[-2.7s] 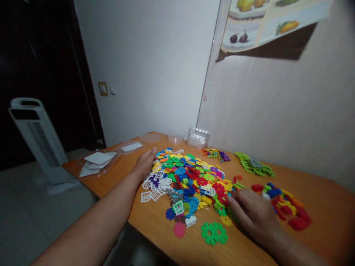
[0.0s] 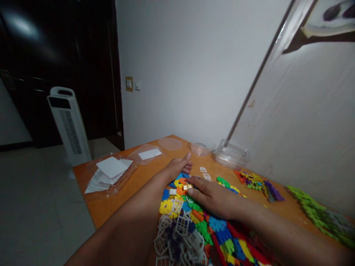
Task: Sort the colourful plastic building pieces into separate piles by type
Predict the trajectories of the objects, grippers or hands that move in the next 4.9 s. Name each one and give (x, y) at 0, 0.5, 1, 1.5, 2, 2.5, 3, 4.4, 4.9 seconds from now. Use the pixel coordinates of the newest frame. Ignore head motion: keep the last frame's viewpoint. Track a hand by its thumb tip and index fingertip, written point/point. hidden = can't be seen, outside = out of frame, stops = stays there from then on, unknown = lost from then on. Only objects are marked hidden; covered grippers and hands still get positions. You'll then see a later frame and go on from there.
small white window piece: hidden hidden hidden hidden hidden hidden (221, 195) hidden (213, 175)
left hand: (191, 153)/(193, 167) (192, 155)/(193, 167) (196, 158)/(195, 171) (196, 159)/(194, 170) (195, 158)/(194, 168) (197, 160)/(195, 170) (198, 161)/(195, 169) (197, 160)/(194, 168) (196, 159)/(193, 168)
right hand: (189, 192)/(184, 182) (214, 171)/(211, 172) (231, 206)/(221, 198) (255, 213)/(239, 204) (202, 172)/(200, 168) (213, 198)/(208, 194) (244, 220)/(235, 216) unknown

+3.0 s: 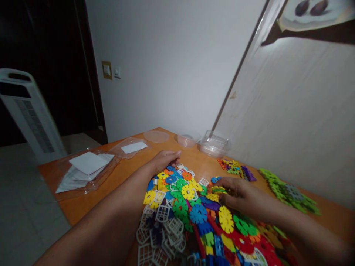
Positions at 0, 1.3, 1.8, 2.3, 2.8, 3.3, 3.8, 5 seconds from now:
small white window piece: (204, 182) hidden (196, 164) stops
small white window piece: hidden hidden (203, 182) (202, 180) (203, 181) (206, 182) (206, 179) (197, 164)
left hand: (182, 152)/(180, 160) (181, 151)/(179, 159) (180, 150)/(178, 159) (185, 156)/(178, 168) (186, 159)/(178, 170) (187, 161)/(178, 170) (186, 161)/(177, 169) (184, 160)/(178, 168)

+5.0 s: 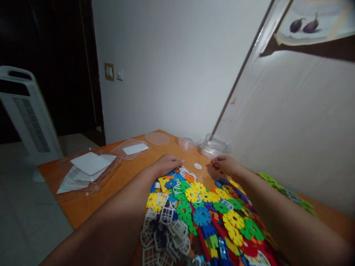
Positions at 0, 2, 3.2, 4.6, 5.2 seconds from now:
orange snowflake disc: (190, 179) (190, 179) (190, 179) hidden (195, 172)
small white window piece: (193, 176) (183, 170) (200, 167) stops
left hand: (186, 162)/(179, 170) (180, 173)/(183, 170) (178, 172)/(182, 168) (177, 171)/(181, 168) (180, 169)/(180, 167)
right hand: (208, 165)/(212, 166) (185, 176)/(185, 180) (201, 160)/(204, 163) unknown

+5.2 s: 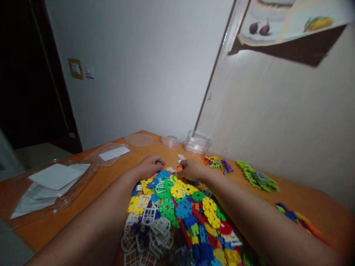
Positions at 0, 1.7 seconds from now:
orange snowflake disc: (179, 170) (273, 228)
left hand: (166, 168)/(167, 167) (169, 152)/(170, 159)
right hand: (177, 177)/(182, 174) (278, 220)/(272, 229)

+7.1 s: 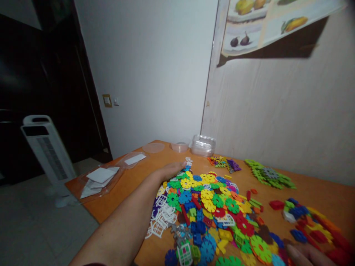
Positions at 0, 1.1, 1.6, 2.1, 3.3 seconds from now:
left hand: (188, 163)/(188, 171) (194, 163)/(195, 171) (175, 151)/(184, 160) (180, 155)/(180, 161) (175, 157)/(171, 162)

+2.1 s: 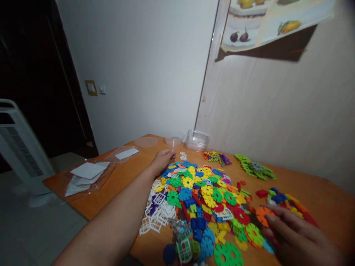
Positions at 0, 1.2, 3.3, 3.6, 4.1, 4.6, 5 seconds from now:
orange snowflake disc: hidden (297, 264) (283, 245) (280, 243) (280, 244) (275, 243) (275, 243)
grey plastic gear pieces: (182, 228) (182, 228) (182, 228) (182, 228) (182, 228) (183, 220) (183, 213)
left hand: (176, 149)/(176, 156) (170, 152)/(166, 157) (164, 196)/(166, 189) (166, 242)/(182, 232) (174, 235)/(182, 227) (179, 228)/(183, 222) (180, 213)/(181, 214)

